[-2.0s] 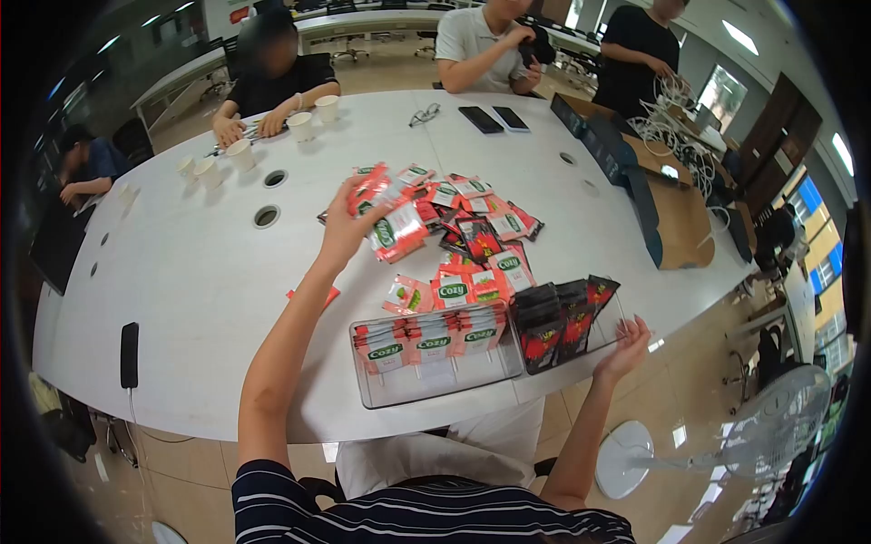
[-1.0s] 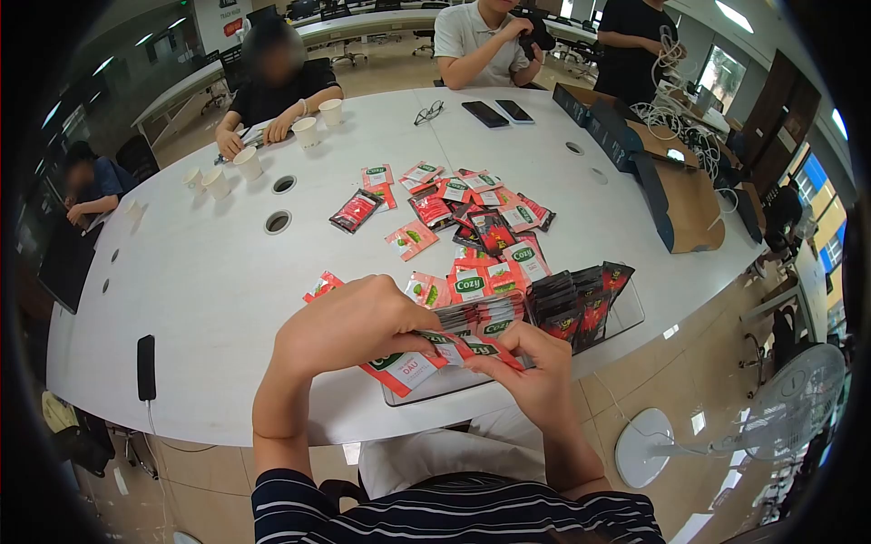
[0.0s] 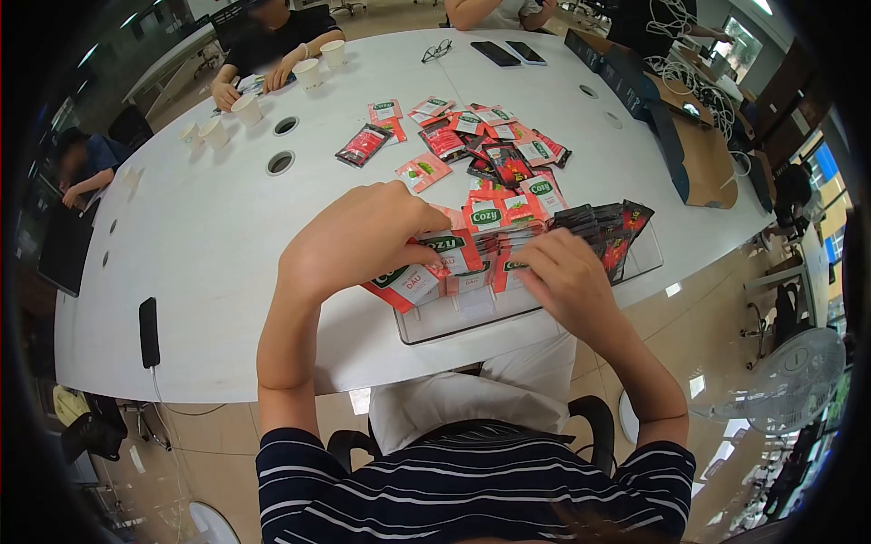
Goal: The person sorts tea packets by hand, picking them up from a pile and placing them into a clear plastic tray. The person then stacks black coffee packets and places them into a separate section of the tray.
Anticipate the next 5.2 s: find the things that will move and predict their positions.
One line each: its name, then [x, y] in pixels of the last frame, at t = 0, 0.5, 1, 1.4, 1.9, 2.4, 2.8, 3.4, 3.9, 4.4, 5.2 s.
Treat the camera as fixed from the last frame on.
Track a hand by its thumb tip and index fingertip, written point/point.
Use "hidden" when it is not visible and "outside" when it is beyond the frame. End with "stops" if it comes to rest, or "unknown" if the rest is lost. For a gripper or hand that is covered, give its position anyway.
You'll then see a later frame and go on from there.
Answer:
red Cozy tea packet: [448, 253] [452, 259] [483, 287] [498, 282] [493, 279] [493, 291] [489, 280] [479, 280] stops
red Cozy tea packet: [404, 284] [404, 290] [437, 310] [445, 306] [456, 281] hidden hidden hidden hidden [422, 293] [422, 293]
left hand: [433, 267]/[427, 240] [436, 270]/[430, 245] [472, 294]/[470, 276] [489, 293]/[492, 266] [446, 292]/[456, 275] [445, 293]/[448, 287] [437, 285]/[442, 277] [423, 265]/[454, 223] [433, 270]/[457, 223] unknown
right hand: [522, 275]/[521, 260] [487, 315]/[508, 293] [498, 314]/[508, 270] [480, 309]/[488, 263] [513, 289]/[515, 268] [502, 306]/[496, 285] [499, 292]/[504, 275] [496, 283]/[505, 265] [492, 282]/[501, 259] [447, 311]/[470, 303] [459, 344]/[482, 316]

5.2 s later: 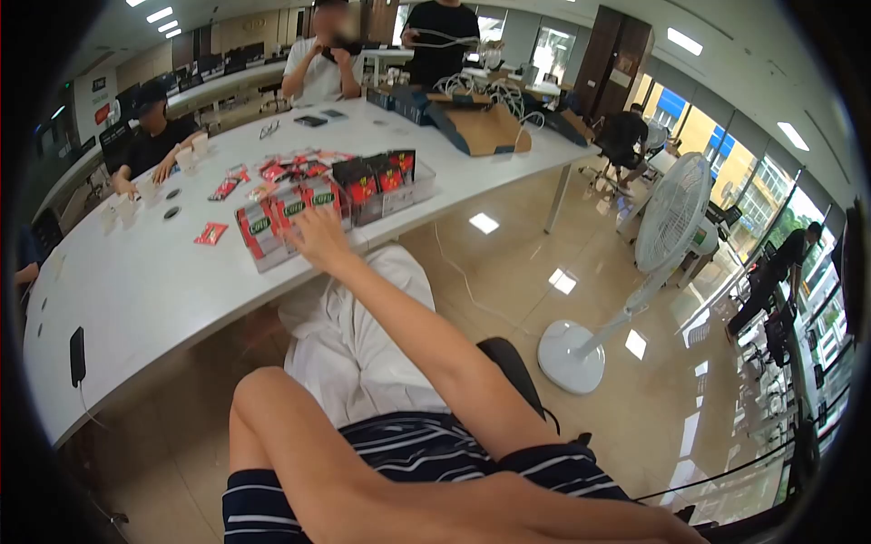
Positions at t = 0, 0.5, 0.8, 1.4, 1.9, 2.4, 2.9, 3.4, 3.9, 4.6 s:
left hand: outside [245, 464]/[644, 409] [387, 336]/[577, 305] [431, 339]/[448, 322] [405, 326]/[420, 309] [248, 224]/[260, 204] [233, 221]/[225, 206] [276, 207]/[273, 181] [269, 186]/[262, 180] [273, 160]/[269, 162]
right hand: [282, 236]/[297, 226] [273, 212]/[297, 229] [283, 214]/[290, 220] [284, 223]/[289, 223] [287, 235]/[285, 226] [334, 187]/[331, 185] [338, 185]/[333, 183] [338, 186]/[333, 195] stops

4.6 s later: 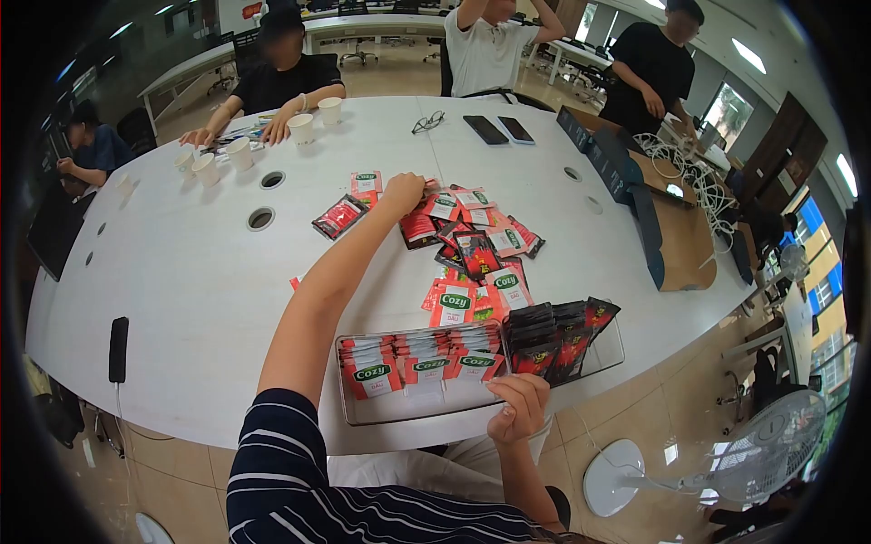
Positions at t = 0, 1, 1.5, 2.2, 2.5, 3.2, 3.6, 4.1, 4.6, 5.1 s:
pink Cozy tea packet: hidden [451, 359] [492, 373] [491, 366] [436, 379] [371, 390] [372, 380] stops
pink Cozy tea packet: hidden [412, 325] [370, 276] [345, 241] [317, 216] [362, 259] [370, 269] [440, 376] [511, 349] [501, 366]
pink Cozy tea packet: hidden [389, 349] [344, 305] [327, 264] [302, 246] hidden hidden [402, 403] [412, 355] [440, 379]
left hand: [422, 190]/[415, 188] [382, 371]/[401, 359] [338, 301]/[343, 266] [299, 264]/[326, 247] [301, 250]/[305, 216] [342, 299]/[339, 254] [353, 315]/[354, 269] [420, 417]/[423, 389] [412, 375]/[423, 342] [430, 397]/[439, 383]
right hand: [509, 402]/[495, 386] [439, 377]/[461, 361] [522, 394]/[516, 368] [493, 385]/[513, 370] [462, 399]/[457, 388] [374, 419]/[389, 405] [363, 434]/[375, 410] [442, 411]/[461, 375] [503, 384]/[541, 346] [495, 389]/[506, 359]

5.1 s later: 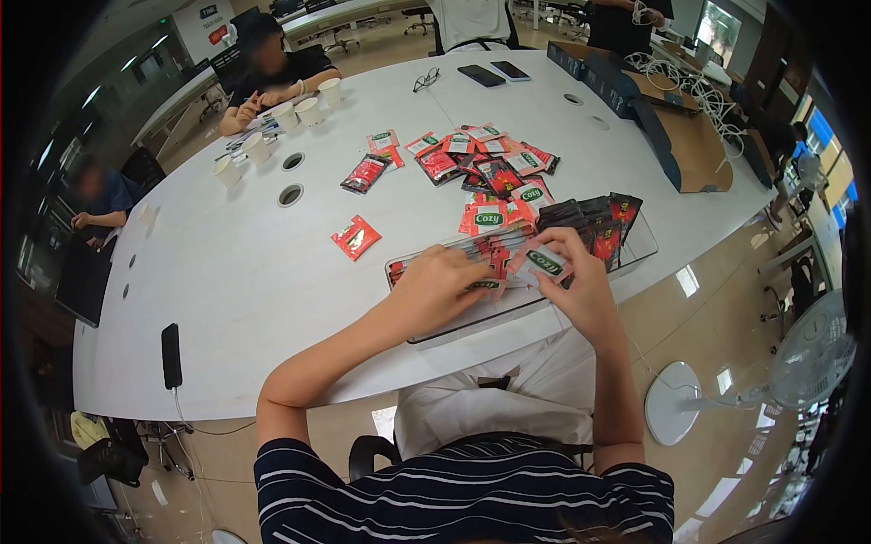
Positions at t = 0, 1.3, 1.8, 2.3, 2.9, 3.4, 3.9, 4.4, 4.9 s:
pink Cozy tea packet: [542, 265] [518, 267] stops
stack of black coffee packets: hidden [499, 172] [499, 172] [502, 173] [470, 133] [457, 131] [442, 123] [435, 105] [357, 141]
black coffee packet: hidden hidden hidden hidden hidden [460, 142] [444, 138] [443, 116] [386, 144]
left hand: [481, 297]/[487, 281] [435, 305]/[460, 225] [448, 200]/[474, 169] [476, 186]/[503, 166] [455, 136]/[458, 123] [456, 130]/[447, 133] [444, 127]/[438, 112] [439, 109]/[422, 95] [363, 141]/[348, 137]
right hand: [540, 274]/[542, 241] [505, 308]/[500, 287] [684, 255]/[663, 236] [685, 261]/[664, 241] [678, 255]/[661, 240] [674, 251]/[660, 242] [673, 251]/[660, 242] [671, 253]/[664, 244] [677, 252]/[668, 240]

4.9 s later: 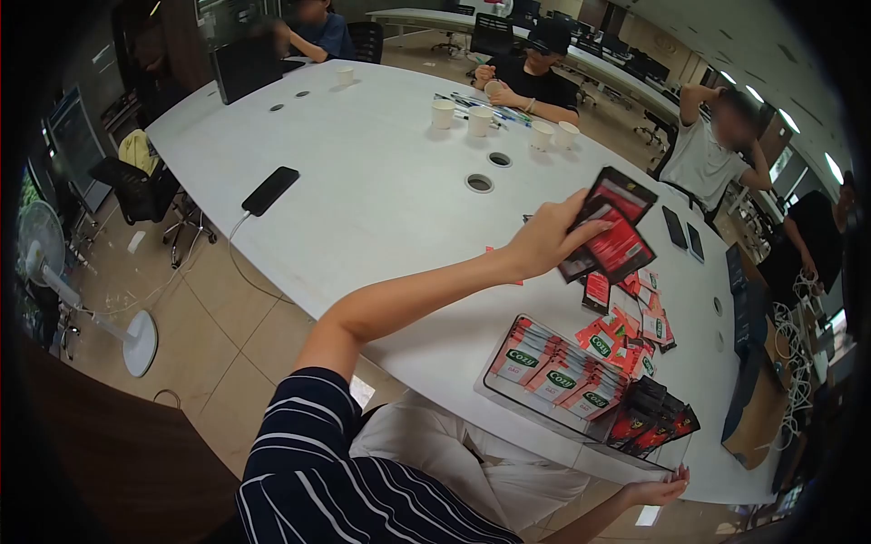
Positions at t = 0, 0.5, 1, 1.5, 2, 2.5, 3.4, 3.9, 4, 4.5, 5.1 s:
stack of black coffee packets: [607, 226] [459, 389] [453, 398] [458, 381] [425, 342] [438, 344] [435, 381] [434, 364] [436, 362] [431, 327] [435, 331]
black coffee packet: [615, 243] [479, 407] [474, 404] [565, 441] [455, 365] [453, 359] [450, 392] [438, 386] [440, 384] [657, 462] [689, 445]
left hand: [605, 227]/[594, 209] [454, 394]/[450, 368] [447, 411]/[447, 380] [464, 416]/[466, 364] [426, 350]/[430, 325] [427, 346]/[444, 335] [407, 376]/[456, 374] [428, 350]/[443, 359] [431, 347]/[444, 356] [423, 305]/[441, 319] [429, 309]/[448, 318]
right hand: [686, 483]/[688, 470] [450, 455]/[507, 436] [463, 425]/[489, 412] [550, 445]/[567, 427] [451, 394]/[437, 359] [419, 396]/[432, 360] [445, 388]/[486, 388] [421, 391]/[445, 378] [422, 389]/[447, 375] [643, 456]/[656, 454] [682, 447]/[691, 443]

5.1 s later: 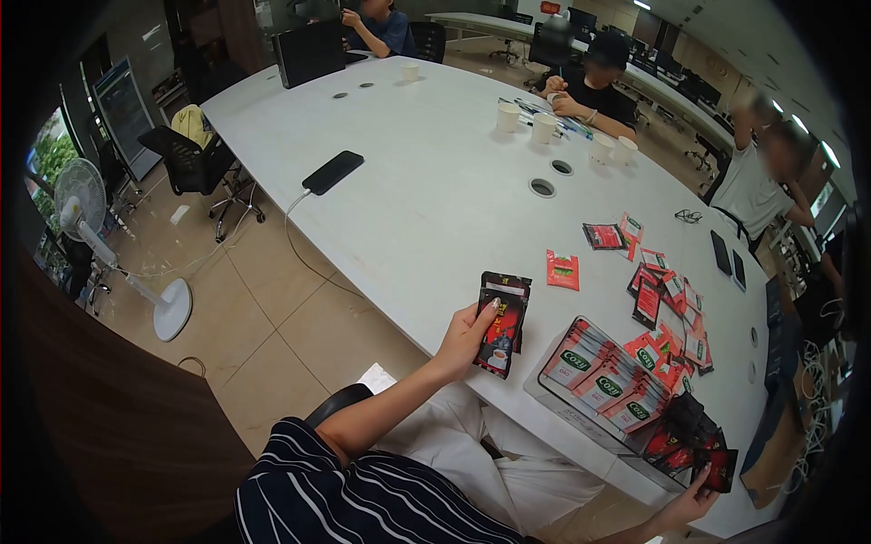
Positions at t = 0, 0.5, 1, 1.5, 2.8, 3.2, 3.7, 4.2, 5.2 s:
stack of black coffee packets: [499, 322] [502, 324] [496, 328] [494, 328] [506, 333] [507, 328] [484, 324] [569, 444] [604, 465]
black coffee packet: [714, 469] [711, 455] [725, 453] [701, 457] [687, 447] [703, 449] stops
left hand: [493, 301]/[509, 313] [497, 302]/[511, 315] [494, 301]/[500, 313] [495, 302]/[499, 316] [500, 307]/[510, 309] [495, 308]/[511, 304] [474, 319]/[474, 306] [565, 449]/[562, 419] [594, 464]/[610, 454]
right hand: [709, 470]/[716, 467] [706, 461]/[713, 457] [723, 456]/[737, 451] [688, 466]/[710, 455] [674, 470]/[713, 413] [703, 456]/[712, 445] [656, 471]/[661, 474] [550, 479]/[590, 449] [618, 490]/[634, 481]

